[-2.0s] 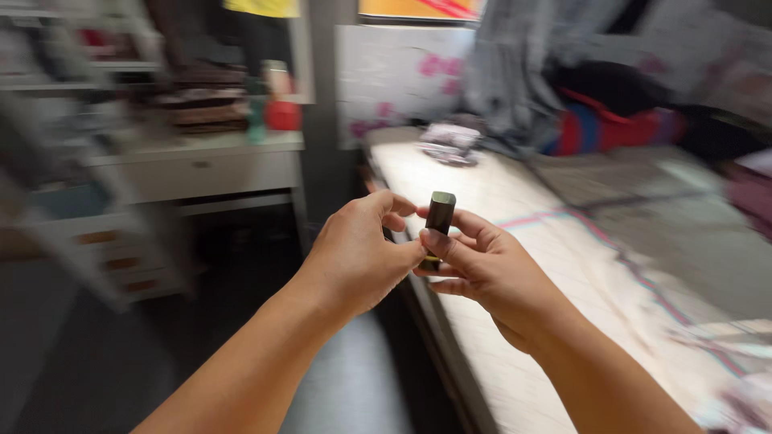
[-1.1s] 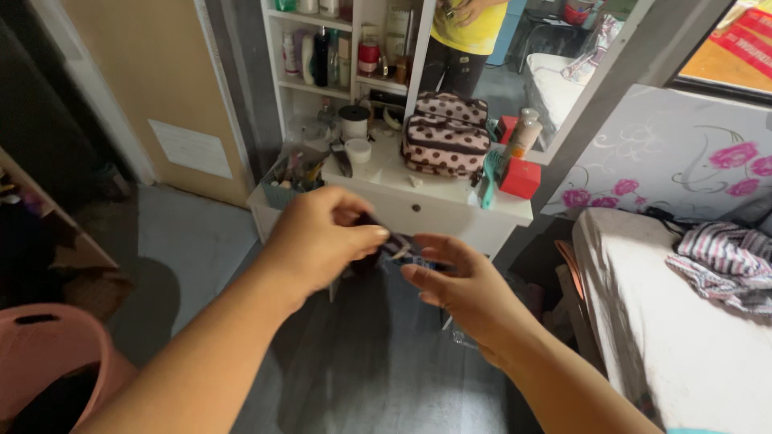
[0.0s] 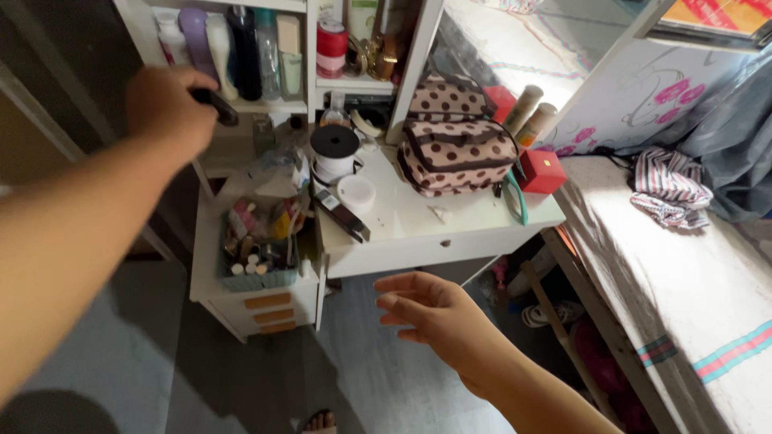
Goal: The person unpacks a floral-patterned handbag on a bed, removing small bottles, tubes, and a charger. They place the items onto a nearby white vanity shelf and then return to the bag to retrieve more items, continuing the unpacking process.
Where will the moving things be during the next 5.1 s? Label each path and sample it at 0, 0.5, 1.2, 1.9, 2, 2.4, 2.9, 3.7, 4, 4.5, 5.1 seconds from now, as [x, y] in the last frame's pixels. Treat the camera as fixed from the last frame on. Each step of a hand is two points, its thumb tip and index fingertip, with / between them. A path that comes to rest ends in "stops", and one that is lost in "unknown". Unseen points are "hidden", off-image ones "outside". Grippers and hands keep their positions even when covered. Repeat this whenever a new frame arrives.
black lipstick tube: [215, 104] [219, 99] [212, 82] hidden hidden hidden hidden hidden hidden hidden hidden
left hand: [210, 113]/[215, 90] [213, 94]/[211, 70] [228, 102]/[184, 65] [624, 291]/[671, 232] outside outside outside outside outside outside outside
right hand: [382, 293]/[379, 293] [382, 271]/[378, 273] [392, 266]/[384, 259] [692, 372]/[691, 332] outside outside outside outside outside outside outside

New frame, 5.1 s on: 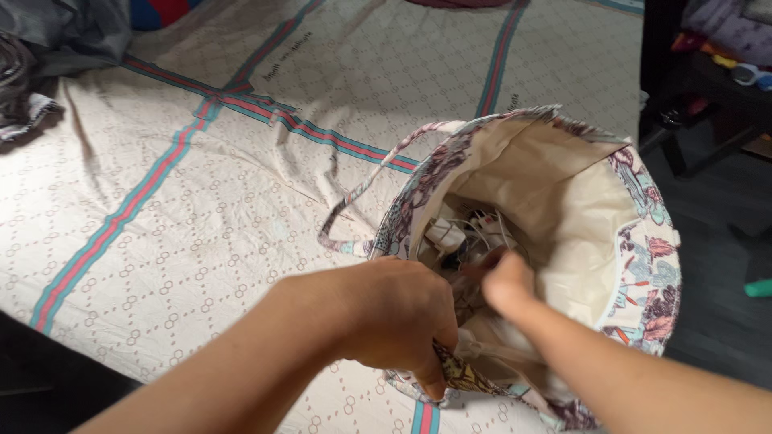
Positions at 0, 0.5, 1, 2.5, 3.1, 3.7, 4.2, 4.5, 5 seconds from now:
floral-patterned handbag: [525, 259] [524, 259] [561, 278] [561, 278] hidden hidden hidden hidden hidden
left hand: [434, 402]/[428, 369] [418, 408]/[413, 368] [499, 371]/[489, 317] unknown
right hand: [465, 272]/[489, 265] [459, 298]/[453, 283] [388, 333]/[389, 324] unknown

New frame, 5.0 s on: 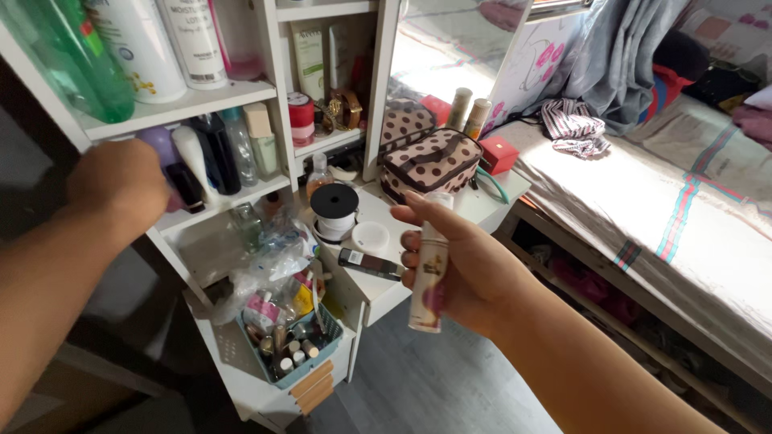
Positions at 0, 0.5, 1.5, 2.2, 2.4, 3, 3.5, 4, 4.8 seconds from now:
slim white and purple spray bottle: [429, 268] [374, 246] [147, 186] [145, 185] [145, 187] [149, 188] [136, 187] hidden hidden
left hand: [165, 201]/[149, 187] [163, 190]/[162, 166] [159, 185]/[132, 152] [135, 185]/[116, 174] [139, 188]/[115, 156] [163, 195]/[132, 138] [291, 179]/[281, 132] [649, 264]/[667, 214] outside
right hand: [416, 198]/[394, 218] [400, 156]/[353, 196] [342, 176]/[348, 192] [349, 191]/[352, 207] [344, 196]/[346, 215] [337, 202]/[343, 210] [358, 240]/[379, 205] [634, 282]/[646, 232] outside

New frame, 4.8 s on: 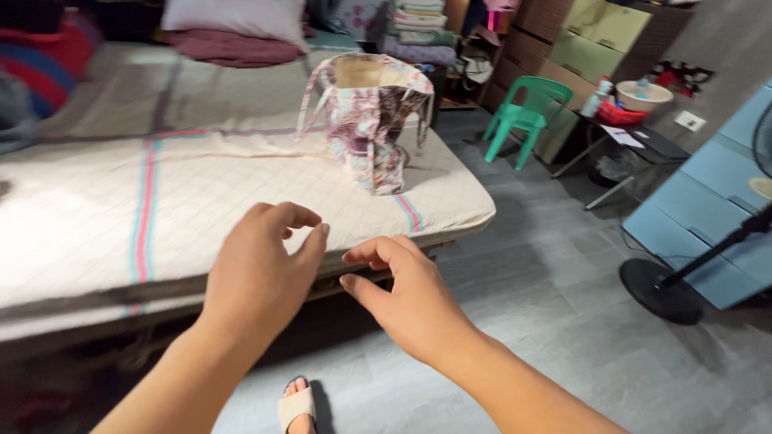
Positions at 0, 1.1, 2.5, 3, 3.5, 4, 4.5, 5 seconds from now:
white charger with beige cable: hidden hidden outside [354, 53] [196, 2] [328, 48] [390, 87] [468, 76]
left hand: [319, 231]/[308, 228] [362, 71]/[360, 69] outside/[424, 3] outside outside outside outside/[412, 40] outside/[493, 10]
right hand: [347, 282]/[353, 263] [422, 91]/[422, 88] outside outside [380, 54]/[380, 57] outside outside/[391, 2] outside/[486, 22]

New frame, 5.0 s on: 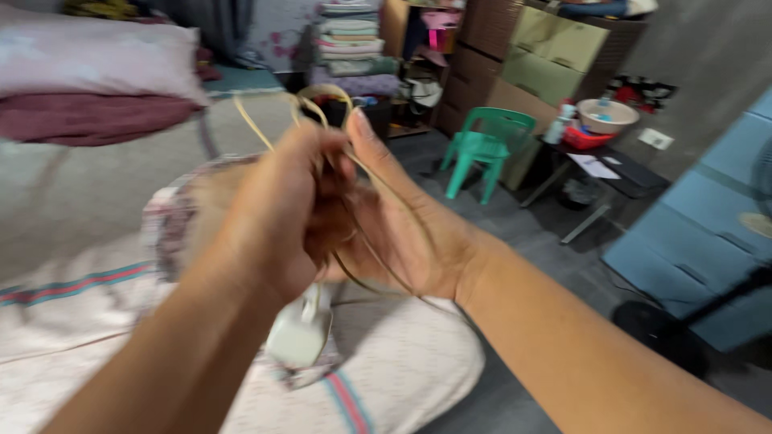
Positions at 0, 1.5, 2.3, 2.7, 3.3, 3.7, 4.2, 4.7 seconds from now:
white charger with beige cable: [299, 333] [716, 120] [703, 97] [677, 101] [639, 149] [630, 147] [640, 145] [640, 145]
left hand: [338, 136]/[338, 166] [671, 58]/[679, 71] [688, 101]/[679, 118] [672, 106]/[672, 120] [636, 151]/[631, 163] [619, 153]/[621, 165] [623, 144]/[610, 149] [619, 116]/[602, 101]
right hand: [372, 126]/[326, 195] [708, 93]/[688, 104] [706, 95]/[692, 98] [685, 108]/[679, 104] [641, 158]/[638, 157] [631, 157]/[634, 158] [634, 163]/[641, 155] [617, 134]/[603, 112]

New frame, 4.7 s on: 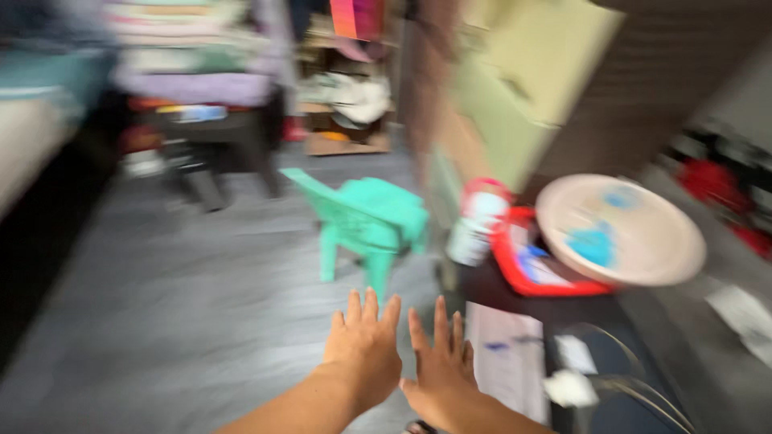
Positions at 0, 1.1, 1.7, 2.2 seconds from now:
left hand: [387, 360]/[387, 299] outside outside outside
right hand: [407, 385]/[416, 312] outside outside outside

